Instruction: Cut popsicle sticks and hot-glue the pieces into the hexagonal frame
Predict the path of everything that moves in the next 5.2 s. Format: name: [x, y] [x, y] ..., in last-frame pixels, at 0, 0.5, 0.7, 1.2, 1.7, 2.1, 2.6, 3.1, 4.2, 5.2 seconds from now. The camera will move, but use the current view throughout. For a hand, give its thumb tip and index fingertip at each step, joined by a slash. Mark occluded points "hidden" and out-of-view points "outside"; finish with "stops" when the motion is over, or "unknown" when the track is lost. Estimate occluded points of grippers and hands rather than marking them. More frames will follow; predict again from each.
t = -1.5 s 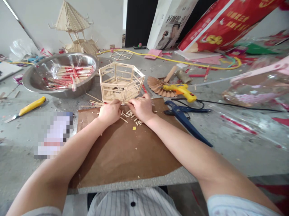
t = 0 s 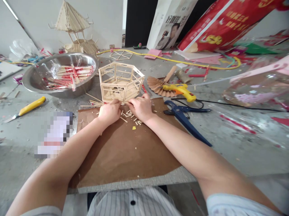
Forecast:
left hand: [118, 109]/[121, 104] [118, 109]/[121, 104] [118, 109]/[121, 105] [118, 109]/[121, 105] [118, 109]/[121, 105] [119, 110]/[120, 107] [119, 112]/[119, 109] [120, 112]/[119, 110] [119, 110]/[120, 107] [119, 110]/[120, 106]

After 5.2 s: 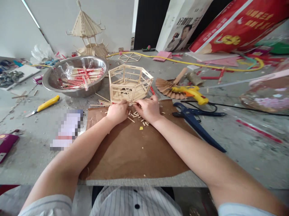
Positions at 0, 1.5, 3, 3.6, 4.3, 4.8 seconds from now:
blue-handled cutters: [191, 118] [191, 118] [191, 118] [191, 118] [197, 121] [197, 118]
left hand: [127, 110]/[128, 106] [120, 106]/[124, 100] [120, 97]/[121, 101] [138, 113]/[136, 109] [138, 118]/[133, 118] [138, 117]/[133, 118]
right hand: [135, 104]/[135, 104] [146, 98]/[141, 87] [154, 105]/[153, 105] [145, 107]/[144, 109] [179, 110]/[186, 110] [188, 120]/[195, 121]

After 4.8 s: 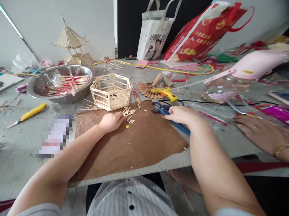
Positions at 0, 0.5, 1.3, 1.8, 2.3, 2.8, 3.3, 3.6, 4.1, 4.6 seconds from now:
blue-handled cutters: [167, 113] [158, 103] [154, 111] [153, 115] stops
yellow hot glue gun: [166, 93] [166, 93] [166, 93] [165, 91] [169, 76] [152, 97] [147, 102] [146, 103] stops
right hand: [164, 116]/[170, 117] [157, 111]/[160, 100] [151, 109]/[154, 107] [166, 97]/[169, 95] [161, 88]/[160, 86] [145, 105]/[144, 103] [143, 109]/[145, 105] [142, 109]/[145, 106] [141, 109]/[146, 108] [141, 109]/[147, 108]

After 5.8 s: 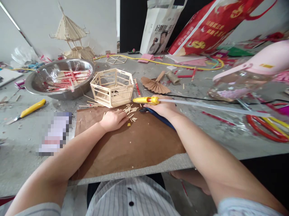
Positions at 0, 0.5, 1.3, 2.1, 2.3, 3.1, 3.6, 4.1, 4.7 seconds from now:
yellow hot glue gun: [148, 100] [153, 95] [164, 85] [167, 89] stops
left hand: [128, 119]/[123, 119] [128, 118]/[123, 119] [126, 116]/[124, 117] [122, 110]/[121, 110] [112, 102]/[111, 97] [107, 100]/[111, 99] [109, 100]/[112, 103] stops
right hand: [144, 106]/[149, 105] [148, 100]/[154, 99] [161, 87]/[166, 87] [130, 110]/[131, 111] [137, 104]/[137, 107] [134, 101]/[135, 103] stops

